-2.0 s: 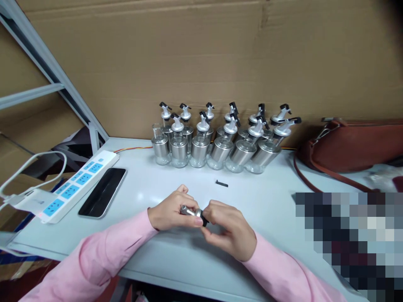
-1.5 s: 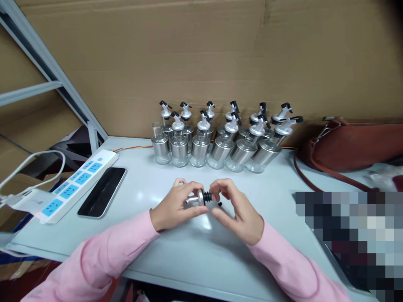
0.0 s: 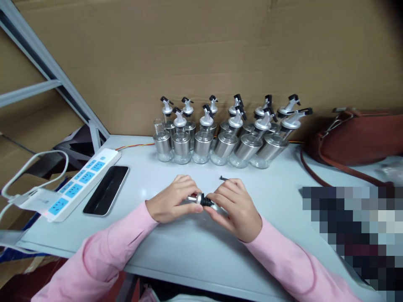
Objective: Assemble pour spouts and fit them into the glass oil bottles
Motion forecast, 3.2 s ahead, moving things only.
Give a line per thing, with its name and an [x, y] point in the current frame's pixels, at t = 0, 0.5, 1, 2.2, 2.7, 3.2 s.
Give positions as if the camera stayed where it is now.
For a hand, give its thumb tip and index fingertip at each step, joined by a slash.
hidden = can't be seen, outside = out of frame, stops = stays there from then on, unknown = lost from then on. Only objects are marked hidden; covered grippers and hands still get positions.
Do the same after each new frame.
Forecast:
silver pour spout body: [196, 199] [196, 198] [193, 200] [190, 177] stops
black ribbed rubber stopper: [206, 200] [207, 201] [205, 204] [199, 209] [196, 206] [193, 205]
left hand: [206, 209]/[202, 203] [207, 206]/[196, 208] [205, 203]/[194, 212] [194, 183]/[196, 172] [203, 212]/[203, 206] [193, 189]/[196, 189]
right hand: [205, 204]/[206, 202] [206, 206]/[207, 202] [206, 208]/[207, 204] [208, 212]/[198, 205] [230, 207]/[223, 203] [229, 194]/[225, 185]

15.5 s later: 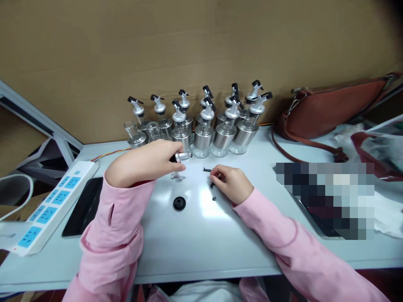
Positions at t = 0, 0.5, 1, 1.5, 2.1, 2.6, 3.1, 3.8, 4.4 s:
silver pour spout with black stopper: [180, 157] [176, 155] [178, 156] [178, 157] [183, 160] [198, 170] [198, 182] [195, 175] [191, 178]
black spout lever: [212, 185] [212, 181] [209, 182] [208, 175] stops
left hand: [184, 166]/[179, 161] [180, 164]/[176, 160] [181, 166]/[177, 161] [183, 166]/[178, 163] [185, 166]/[179, 167] [205, 174]/[188, 180] [215, 186]/[199, 183] [198, 181]/[195, 177] [193, 180]/[192, 179]
right hand: [212, 177]/[211, 178] [220, 179]/[215, 180] [213, 182]/[210, 185] [216, 178]/[209, 176] [216, 172]/[211, 174] [208, 178]/[205, 172] [209, 179]/[208, 179] [214, 174]/[212, 183] [217, 193]/[216, 192]

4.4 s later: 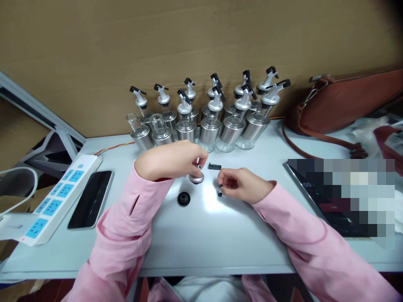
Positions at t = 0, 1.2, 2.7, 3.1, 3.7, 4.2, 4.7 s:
silver pour spout with black stopper: [196, 174] [210, 178] [207, 190] [207, 190] [207, 191] [207, 187] [204, 191]
left hand: [199, 175]/[197, 175] [202, 183]/[207, 180] [209, 196]/[210, 181] [210, 196]/[208, 180] [210, 196]/[208, 180] [210, 195]/[212, 175] [211, 195]/[213, 184]
right hand: [223, 190]/[222, 188] [211, 185]/[209, 184] [213, 188]/[209, 189] [216, 190]/[209, 189] [212, 191]/[209, 187] [203, 193]/[208, 184] [203, 194]/[198, 193]

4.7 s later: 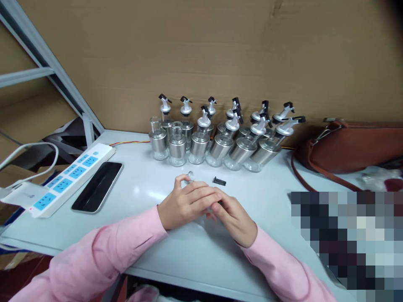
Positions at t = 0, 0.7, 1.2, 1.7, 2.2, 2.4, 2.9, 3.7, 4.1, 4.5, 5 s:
silver pour spout with black stopper: [210, 201] [205, 205] [210, 206] [207, 209] [207, 211] [207, 210] [207, 205] [209, 200] [209, 200] [218, 194] [216, 196]
left hand: [216, 207]/[220, 196] [216, 221]/[210, 196] [218, 221]/[217, 193] [220, 220]/[209, 200] [219, 228]/[210, 204] [218, 226]/[209, 204] [215, 219]/[208, 202] [213, 210]/[212, 192] [215, 212]/[209, 192] [199, 192]/[202, 190] [204, 192]/[203, 190]
right hand: [210, 204]/[202, 202] [211, 201]/[213, 223] [212, 203]/[213, 216] [208, 210]/[220, 223] [211, 218]/[227, 226] [209, 214]/[227, 226] [210, 211]/[212, 207] [216, 206]/[211, 196] [209, 205]/[214, 205] [225, 192]/[220, 207] [222, 196]/[217, 205]

